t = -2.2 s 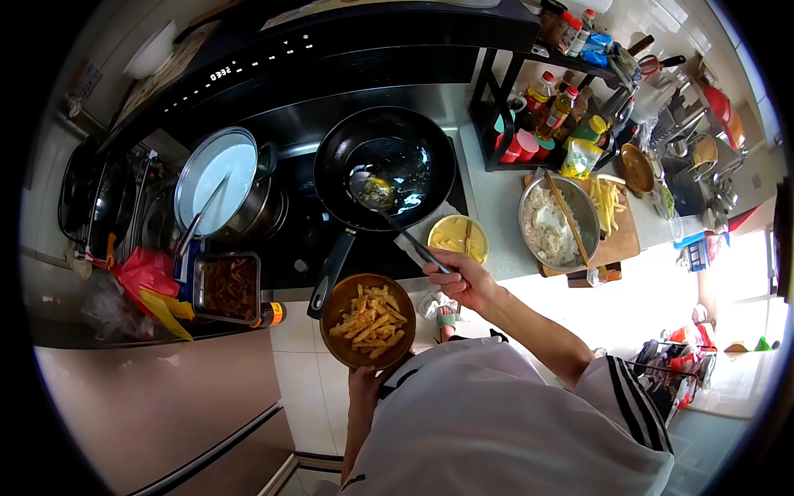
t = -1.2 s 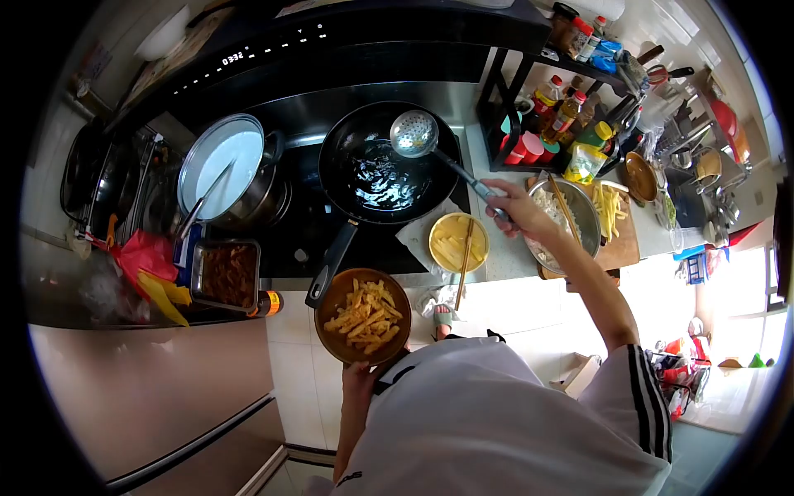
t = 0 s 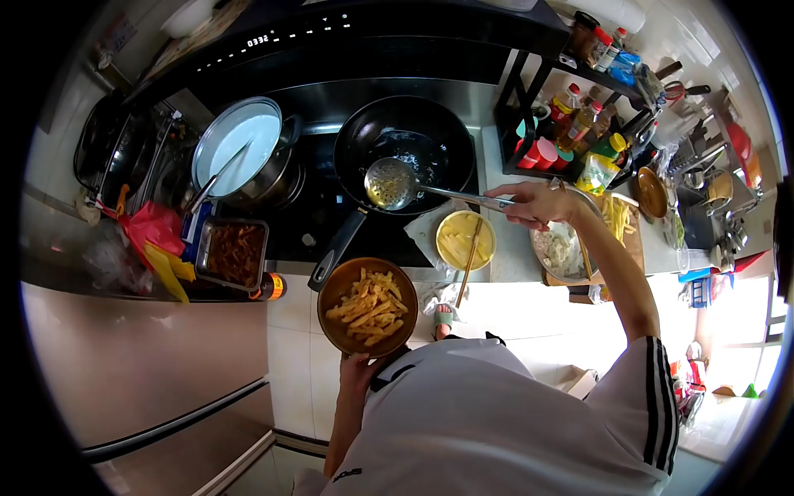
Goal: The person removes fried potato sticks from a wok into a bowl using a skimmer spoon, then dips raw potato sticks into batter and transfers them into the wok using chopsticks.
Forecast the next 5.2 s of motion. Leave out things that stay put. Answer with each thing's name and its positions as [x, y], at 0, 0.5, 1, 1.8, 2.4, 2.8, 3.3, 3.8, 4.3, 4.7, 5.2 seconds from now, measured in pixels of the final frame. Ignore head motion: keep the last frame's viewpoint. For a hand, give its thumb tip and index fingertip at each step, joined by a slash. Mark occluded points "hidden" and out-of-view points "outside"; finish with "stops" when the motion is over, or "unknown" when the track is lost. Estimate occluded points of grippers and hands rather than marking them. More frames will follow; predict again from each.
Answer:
metal skimmer spoon: [422, 188] [426, 197] [427, 194] [441, 143] [399, 166] [397, 175] [403, 179] [409, 173] [441, 192] [432, 196] [419, 214]
brown bowl of fried potato sticks: [367, 308] [383, 301] [388, 304] [376, 307] [378, 306] [382, 306] [387, 308] [395, 310] [394, 305] [389, 291] [383, 294]
left hand: [366, 357]/[356, 335] [378, 352]/[370, 330] [386, 358]/[377, 334] [376, 358]/[370, 337] [377, 359]/[371, 337] [382, 359]/[377, 337] [387, 362]/[378, 339] [398, 364]/[390, 341] [400, 358]/[394, 340] [384, 344]/[383, 325] [366, 338]/[369, 322]
right hand: [511, 213]/[491, 197] [508, 238]/[491, 216] [505, 226]/[487, 215] [479, 185]/[474, 167] [439, 196]/[430, 185] [458, 217]/[445, 200] [478, 222]/[461, 200] [481, 209]/[464, 190] [511, 228]/[494, 210] [506, 233]/[493, 217] [494, 265]/[486, 243]

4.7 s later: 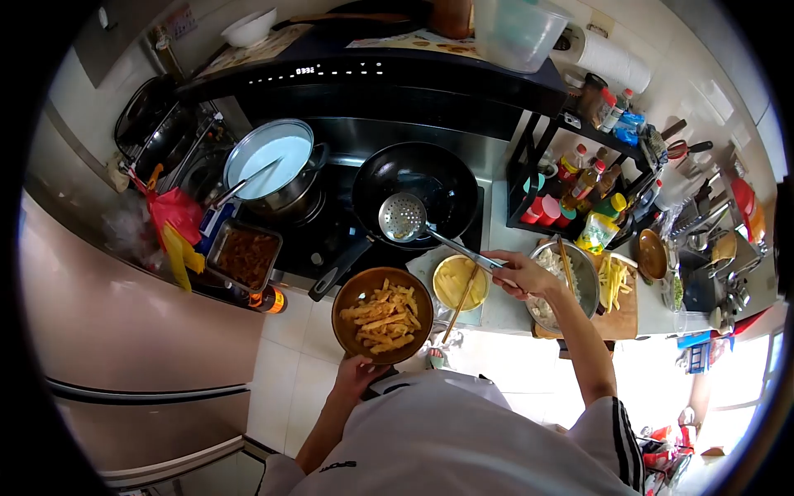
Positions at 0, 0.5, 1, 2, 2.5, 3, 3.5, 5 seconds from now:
metal skimmer spoon: [432, 232] [426, 243] [420, 322] [439, 198] [477, 206] [478, 210] [494, 224] [662, 275]
brown bowl of fried potato sticks: [382, 315] [376, 314] [374, 307] [399, 353] [448, 347] [467, 355] [490, 348] [657, 309]
left hand: [368, 362]/[371, 345] [352, 352]/[358, 338] [348, 340]/[353, 328] [373, 402]/[373, 373] [432, 403]/[423, 374] [456, 411]/[442, 384] [475, 405]/[463, 379] [649, 315]/[649, 310]
right hand: [493, 272]/[485, 258] [477, 297]/[473, 278] [461, 415]/[451, 387] [486, 276]/[484, 251] [535, 277]/[527, 257] [549, 271]/[531, 262] [541, 280]/[530, 264] [666, 299]/[664, 296]

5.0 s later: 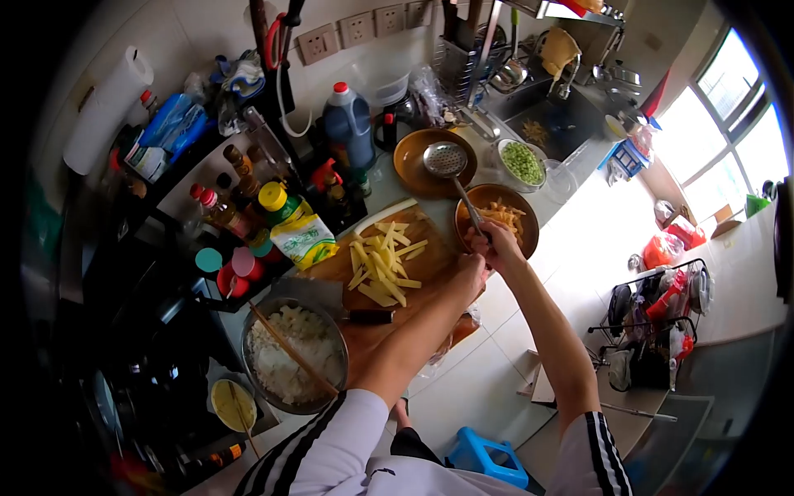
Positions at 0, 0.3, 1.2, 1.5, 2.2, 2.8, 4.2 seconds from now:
pair of wooden chopsticks: [243, 419] [243, 419] [243, 419] [243, 419] [227, 418] [229, 424] [246, 399]
left hand: [484, 244]/[483, 236] [476, 276]/[477, 273] [313, 467]/[319, 458] [254, 462]/[253, 457] [230, 460]/[235, 453] [232, 469]/[234, 462] [225, 440]/[232, 435]
right hand: [480, 223]/[474, 219] [474, 216]/[468, 222] [334, 381]/[320, 377] [271, 435]/[250, 435] [218, 444]/[220, 441] [209, 435]/[214, 436] [227, 407]/[229, 406]

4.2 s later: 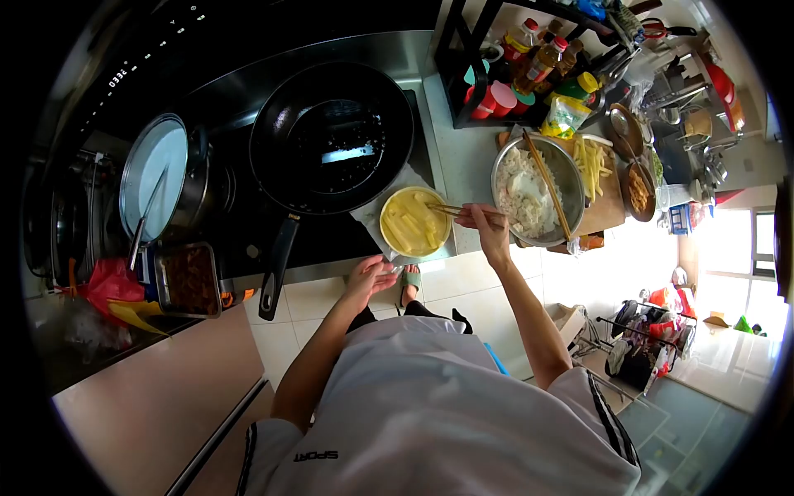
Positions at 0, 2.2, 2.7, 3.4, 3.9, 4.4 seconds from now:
pair of wooden chopsticks: [466, 213] hidden [448, 179] [443, 162] [461, 222] [470, 221]
battered potato stick: hidden hidden [381, 158] [336, 144] stops

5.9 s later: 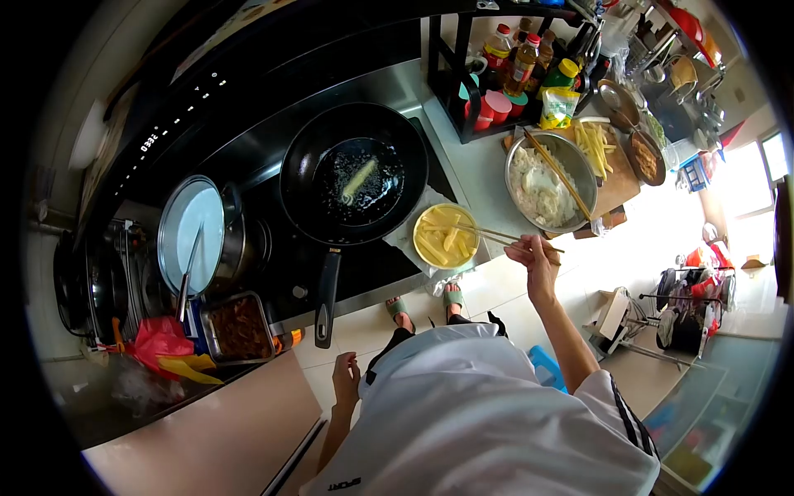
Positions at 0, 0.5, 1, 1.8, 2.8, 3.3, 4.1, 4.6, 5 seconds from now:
pair of wooden chopsticks: [506, 238] [492, 219] [423, 185] [490, 220] [488, 229] [479, 238] [506, 243] [451, 191] [380, 159]
battered potato stick: [452, 233] [424, 200] [373, 187] stops
battered potato stick: hidden hidden hidden hidden hidden [444, 235] [461, 228] [390, 183] [357, 180]
right hand: [537, 236]/[524, 239] [538, 219]/[518, 221] [447, 178]/[435, 182] [508, 209]/[496, 216] [504, 228]/[497, 230] [492, 237]/[485, 237] [537, 240]/[523, 242] [494, 184]/[477, 189] [386, 145]/[380, 152]

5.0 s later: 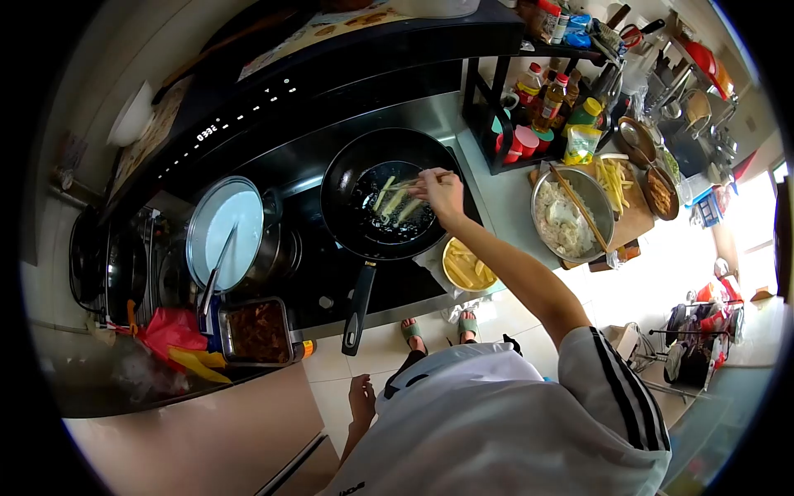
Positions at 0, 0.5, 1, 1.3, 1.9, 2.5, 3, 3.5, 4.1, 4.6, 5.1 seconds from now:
pair of wooden chopsticks: [422, 182] [515, 251] [506, 249] [517, 254] [496, 268] [513, 259] [515, 261] [516, 270] [517, 274] [518, 272] [453, 215]
battered potato stick: hidden hidden hidden hidden hidden hidden hidden [475, 254] [481, 263] [478, 267] [407, 214]
right hand: [429, 169]/[422, 175] [539, 241]/[529, 244] [529, 240]/[519, 247] [541, 241]/[529, 249] [507, 265]/[500, 267] [526, 257]/[517, 259] [533, 259]/[523, 262] [542, 269]/[530, 271] [548, 278]/[537, 279] [547, 267]/[535, 271] [492, 205]/[478, 212]

